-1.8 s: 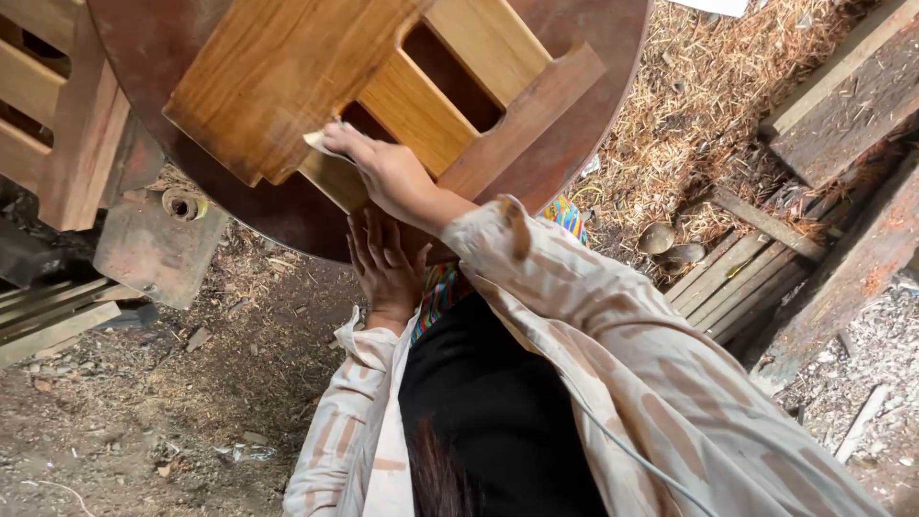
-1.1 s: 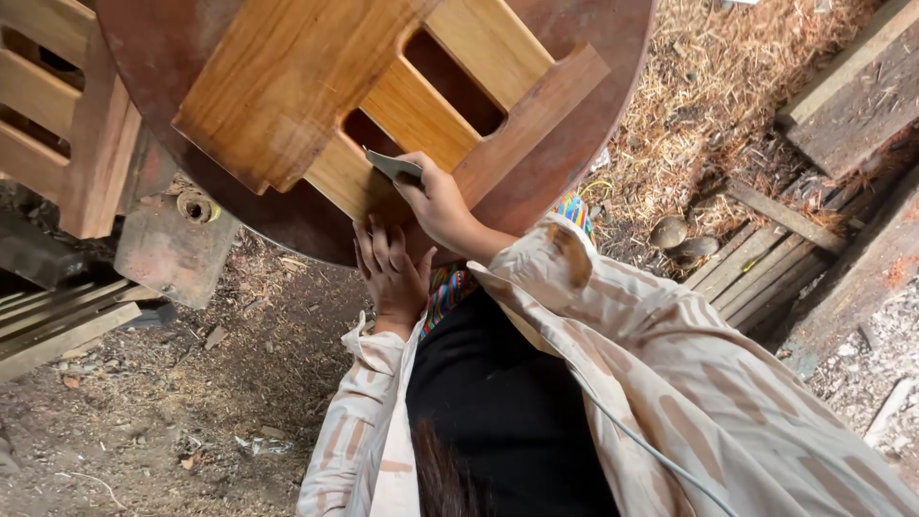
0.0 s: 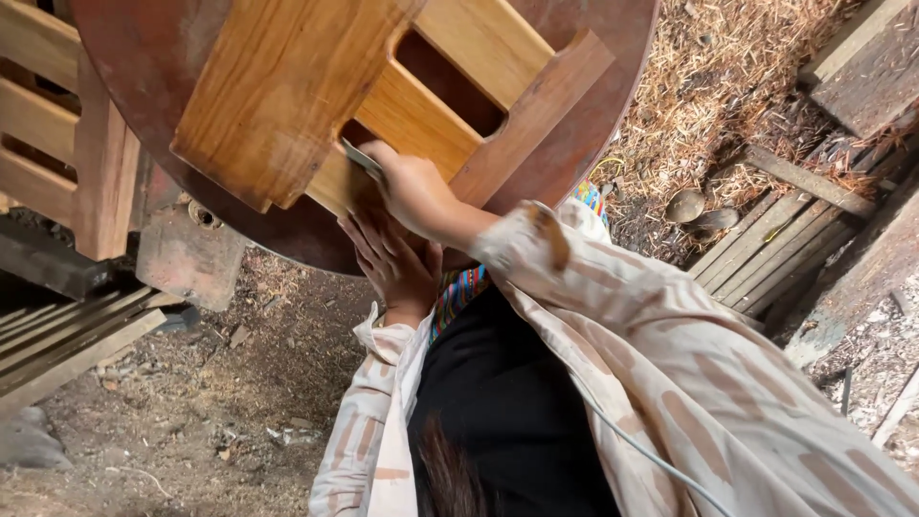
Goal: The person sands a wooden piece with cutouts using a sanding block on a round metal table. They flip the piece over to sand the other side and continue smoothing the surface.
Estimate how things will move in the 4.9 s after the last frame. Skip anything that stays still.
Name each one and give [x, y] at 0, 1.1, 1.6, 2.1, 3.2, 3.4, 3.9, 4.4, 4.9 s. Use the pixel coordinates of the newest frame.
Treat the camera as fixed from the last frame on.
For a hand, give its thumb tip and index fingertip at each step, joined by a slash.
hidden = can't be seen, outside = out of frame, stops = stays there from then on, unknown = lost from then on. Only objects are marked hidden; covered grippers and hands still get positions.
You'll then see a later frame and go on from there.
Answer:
slatted wooden panel: [382, 79] [374, 92] [366, 91] [369, 90] [364, 97] [360, 96] [364, 99] stops
dark folded sandpaper pad: [362, 159] [426, 145] [427, 184] [448, 192] [434, 190] [357, 147] [362, 97] [395, 115] [393, 96]
left hand: [432, 235]/[377, 212] [452, 239]/[374, 214] [393, 200]/[358, 163] [226, 125]/[148, 121] [242, 139]/[196, 150] [237, 140]/[191, 149] [242, 139]/[199, 149] [246, 140]/[202, 149] [247, 144]/[205, 150]
right hand: [374, 173]/[364, 155] [427, 156]/[425, 137] [440, 192]/[415, 178] [468, 207]/[441, 193] [450, 200]/[418, 198] [392, 158]/[355, 151] [389, 123]/[370, 115] [433, 128]/[396, 124] [442, 107]/[389, 103]

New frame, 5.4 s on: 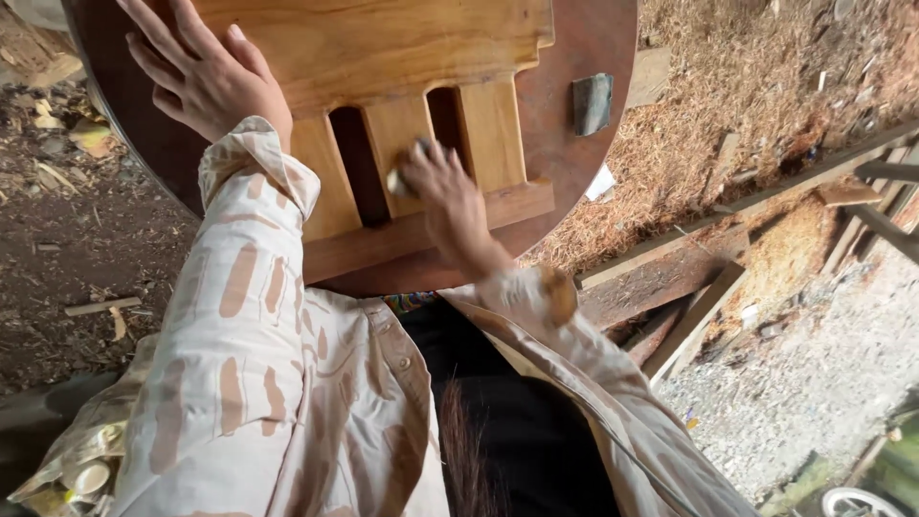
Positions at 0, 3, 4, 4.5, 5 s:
slatted wooden panel: [365, 93] [371, 119] [370, 114] stops
dark folded sandpaper pad: [408, 168] [394, 139] [435, 205] [407, 189] [391, 152]
left hand: [224, 27]/outside [235, 51]/[185, 40] [232, 45]/[187, 34] unknown
right hand: [433, 186]/[407, 165] [416, 155]/[397, 138] [409, 257]/[407, 203] [373, 239]/[376, 176] [351, 193]/[359, 138]

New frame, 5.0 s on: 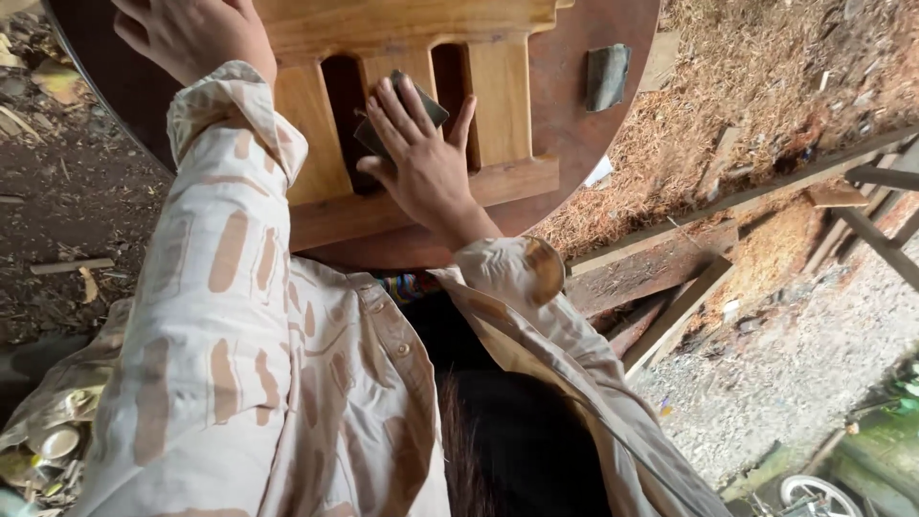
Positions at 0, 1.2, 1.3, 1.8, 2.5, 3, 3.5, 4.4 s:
slatted wooden panel: [370, 72] [411, 41] [415, 35] [424, 32] [428, 32] [424, 28] [393, 42] [381, 59]
dark folded sandpaper pad: [401, 118] [533, 164] [532, 106] [538, 94] [536, 113] [541, 83] [521, 107] [525, 159]
left hand: outside outside outside outside outside outside outside [322, 176]/[270, 132]
right hand: [355, 161]/[366, 100] [499, 178]/[503, 160] [497, 110]/[499, 97] [502, 93]/[511, 77] [516, 127]/[517, 107] [524, 74]/[520, 69] [484, 119]/[498, 98] [495, 188]/[505, 161]

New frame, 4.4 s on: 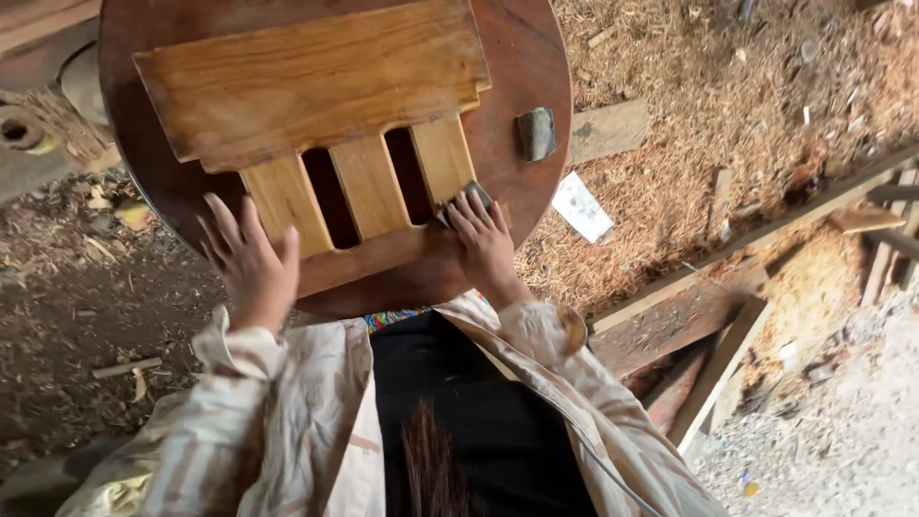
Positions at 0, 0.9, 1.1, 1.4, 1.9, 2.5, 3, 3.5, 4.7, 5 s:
slatted wooden panel: [330, 141] [334, 137] [332, 136] [334, 135] [339, 133] [334, 145] [312, 168] [303, 158] stops
dark folded sandpaper pad: [465, 204] [444, 157] [461, 199] [451, 159] [479, 87] [476, 202] [452, 238] [444, 232] [437, 155] [439, 163]
left hand: [291, 233]/[247, 201] [307, 253]/[263, 223] [308, 252]/[264, 223] [306, 258]/[261, 227] [308, 255]/[269, 225] [370, 280]/[377, 242] [367, 306]/[375, 255] [370, 294]/[372, 242] [378, 284]/[366, 241] [375, 285]/[364, 241]
right hand: [444, 231]/[448, 207] [419, 175]/[424, 153] [436, 221]/[445, 196] [433, 185]/[431, 158] [483, 81]/[480, 76] [472, 176]/[503, 152] [415, 298]/[433, 232] [415, 283]/[428, 228] [403, 189]/[426, 139] [412, 199]/[427, 147]

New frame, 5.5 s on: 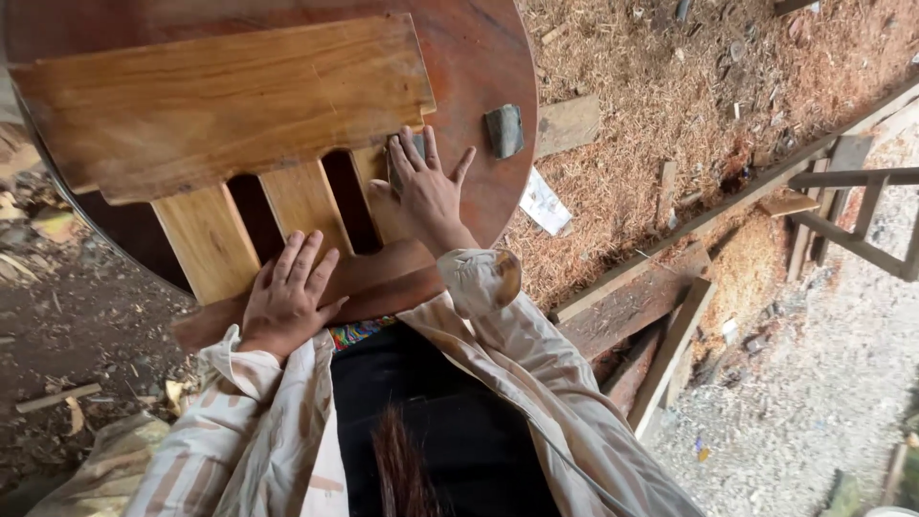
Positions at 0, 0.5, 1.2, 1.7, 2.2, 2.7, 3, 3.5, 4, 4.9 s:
dark folded sandpaper pad: [408, 158] [408, 159] [423, 220] [417, 217] [400, 205] [380, 177] [382, 198] [378, 186] [378, 164] [413, 173]
right hand: [372, 185]/[392, 139] [367, 195]/[390, 143] [409, 243]/[402, 222] [396, 238]/[396, 220] [381, 221]/[380, 208] [357, 195]/[355, 180] [364, 217]/[365, 207] [361, 203]/[360, 190] [358, 183]/[357, 167] [401, 182]/[398, 171]

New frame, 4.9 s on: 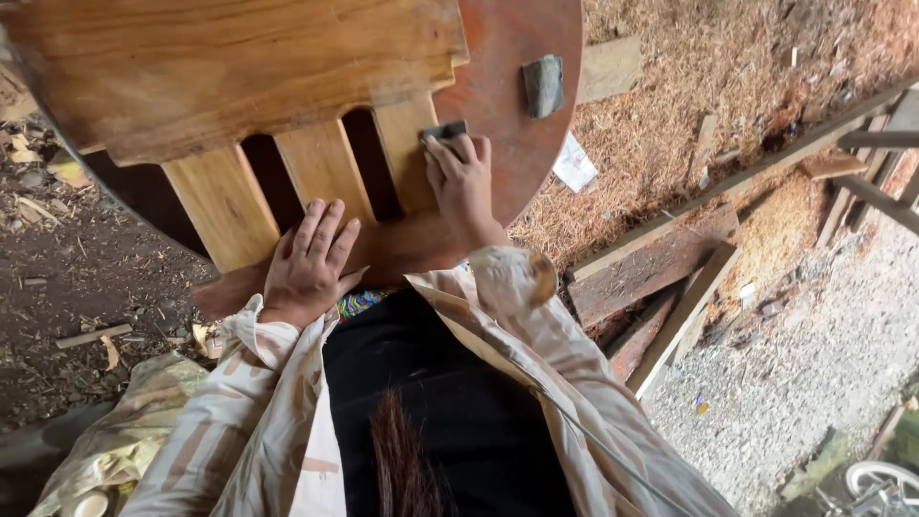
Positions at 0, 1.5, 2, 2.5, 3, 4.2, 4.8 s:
slatted wooden panel: [273, 126] [278, 119] [272, 124] [270, 123] [263, 128] [261, 133] [252, 127]
dark folded sandpaper pad: [444, 135] [401, 148] [395, 118] [432, 145] [445, 218] [356, 227] hidden
left hand: [371, 262]/[356, 220] [378, 260]/[361, 214] [375, 261]/[360, 217] [379, 280]/[376, 221] [285, 100]/[273, 40] [211, 86]/[159, 14] [201, 85]/[148, 14]
right hand: [430, 145]/[428, 132] [382, 174]/[381, 157] [374, 142]/[375, 127] [395, 171]/[418, 134] [429, 222]/[446, 196] [351, 239]/[369, 201] [331, 158]/[323, 142]

